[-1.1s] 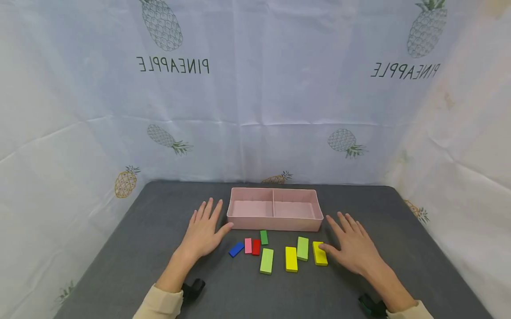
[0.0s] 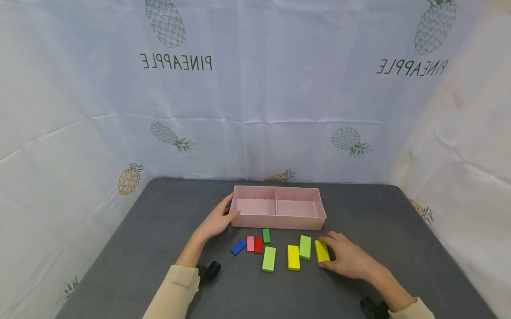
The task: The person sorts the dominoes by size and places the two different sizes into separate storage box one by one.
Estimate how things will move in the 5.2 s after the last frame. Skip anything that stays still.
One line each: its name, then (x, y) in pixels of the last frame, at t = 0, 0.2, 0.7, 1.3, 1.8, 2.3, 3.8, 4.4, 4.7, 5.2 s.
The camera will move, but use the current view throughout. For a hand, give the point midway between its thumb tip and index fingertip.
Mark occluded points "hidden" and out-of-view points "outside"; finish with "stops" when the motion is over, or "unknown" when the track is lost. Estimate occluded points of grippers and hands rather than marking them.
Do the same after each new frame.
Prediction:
large yellow domino: (322, 252) (322, 252) (323, 253) (318, 248) (317, 235) (314, 220) (287, 202) (283, 208) (283, 209) (281, 211)
right hand: (319, 257) (319, 258) (319, 259) (315, 250) (315, 239) (312, 223) (285, 205) (280, 211) stops

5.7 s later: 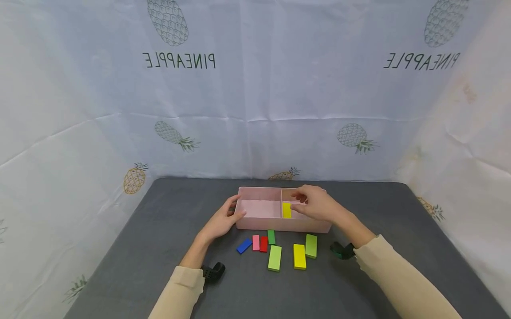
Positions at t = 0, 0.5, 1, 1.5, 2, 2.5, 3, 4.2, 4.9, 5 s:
large light green domino: (311, 245) (311, 245) (311, 245) (311, 245) (311, 246) (309, 247) (309, 247) (309, 230) (304, 208) (303, 206)
right hand: (291, 204) (299, 215) (306, 230) (307, 242) (306, 251) (306, 252) (305, 252) (305, 234) (300, 211) (299, 209)

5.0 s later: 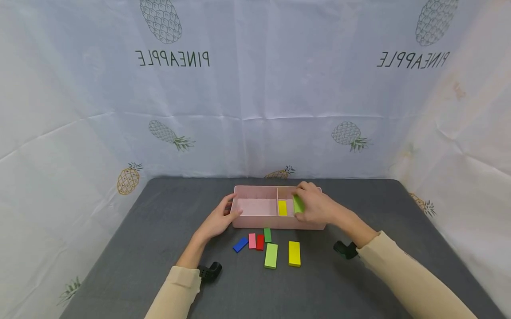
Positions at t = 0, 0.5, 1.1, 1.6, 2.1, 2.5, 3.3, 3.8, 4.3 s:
right hand: (294, 207) (291, 203) (288, 209) (286, 211) (283, 208) (286, 207) (290, 224) (287, 243) (288, 258)

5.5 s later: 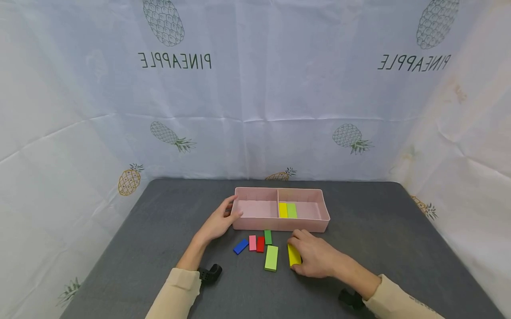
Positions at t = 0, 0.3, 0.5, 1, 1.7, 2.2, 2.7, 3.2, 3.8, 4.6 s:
large yellow domino: (294, 255) (294, 252) (293, 249) (296, 237) (299, 214) (302, 206) (303, 201) (302, 205) (300, 210) (300, 211)
right hand: (290, 260) (290, 257) (289, 254) (292, 241) (297, 219) (298, 209) (301, 205) (299, 208) (297, 213) (293, 209)

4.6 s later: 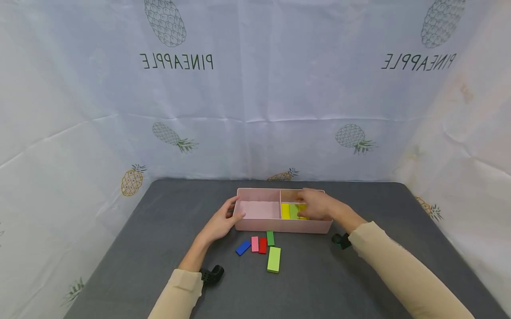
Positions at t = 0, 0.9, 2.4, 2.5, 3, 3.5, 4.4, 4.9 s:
large light green domino: (274, 260) (274, 260) (274, 260) (274, 260) (274, 260) (274, 259) (279, 259) (286, 255)
right hand: (296, 210) (294, 210) (273, 244) (272, 246) (271, 260) (270, 265) (274, 267) (281, 261)

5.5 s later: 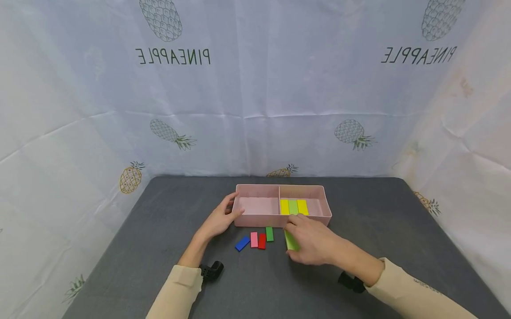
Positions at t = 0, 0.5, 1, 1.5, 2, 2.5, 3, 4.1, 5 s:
large light green domino: (291, 240) (299, 222) (308, 204) (313, 197) (312, 200) (310, 203) (308, 205) (309, 206) (312, 207)
right hand: (286, 245) (293, 227) (303, 208) (309, 201) (308, 204) (305, 208) (305, 208) (303, 209) (311, 209)

